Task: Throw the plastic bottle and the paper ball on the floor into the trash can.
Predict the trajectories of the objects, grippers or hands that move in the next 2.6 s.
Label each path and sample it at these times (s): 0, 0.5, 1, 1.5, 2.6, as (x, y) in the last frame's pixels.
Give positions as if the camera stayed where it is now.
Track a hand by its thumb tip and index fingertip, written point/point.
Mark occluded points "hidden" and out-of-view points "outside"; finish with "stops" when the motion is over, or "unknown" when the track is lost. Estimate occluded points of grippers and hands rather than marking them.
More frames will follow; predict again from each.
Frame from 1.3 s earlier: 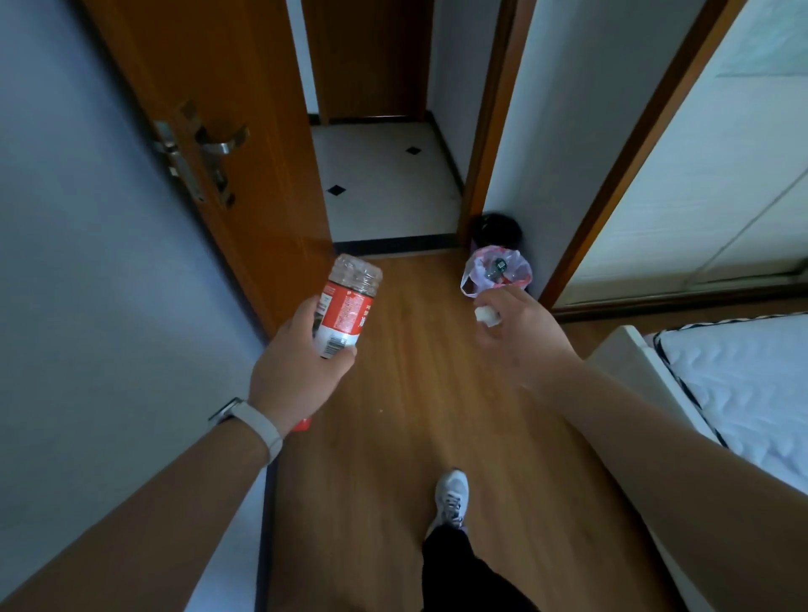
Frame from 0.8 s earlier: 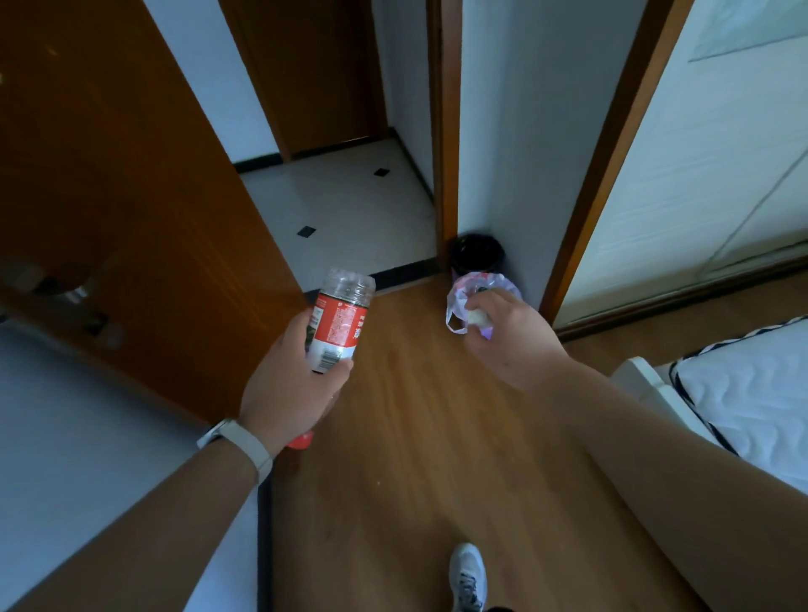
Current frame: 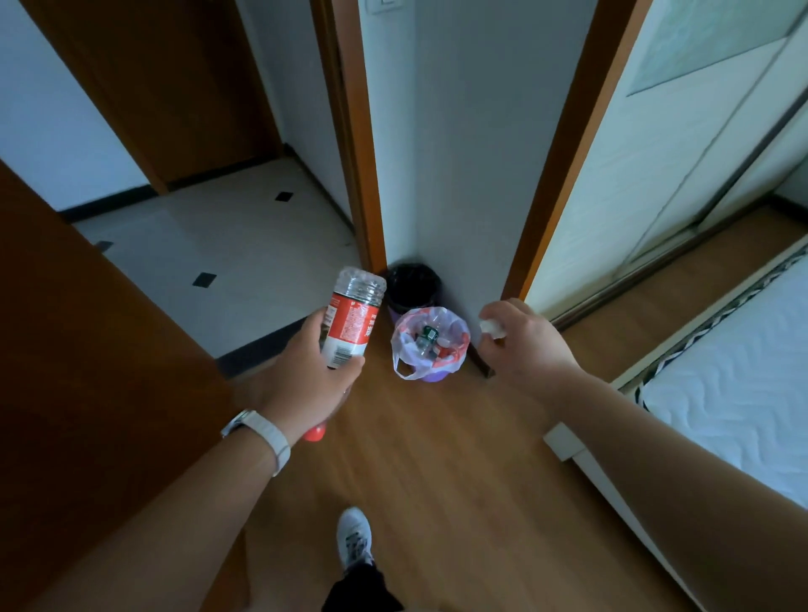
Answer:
clear plastic bottle with red label: (340, 350) (295, 248) (343, 207) (394, 193) (419, 310)
white crumpled paper ball: (492, 329) (410, 258) (421, 217) (447, 210) (437, 304)
left hand: (366, 356)/(340, 312) (314, 253)/(300, 225) (354, 212)/(349, 188) (403, 196)/(403, 179) (423, 313)/(420, 305)
right hand: (478, 335)/(481, 318) (402, 262)/(402, 249) (415, 220)/(415, 211) (442, 209)/(445, 203) (434, 304)/(437, 300)

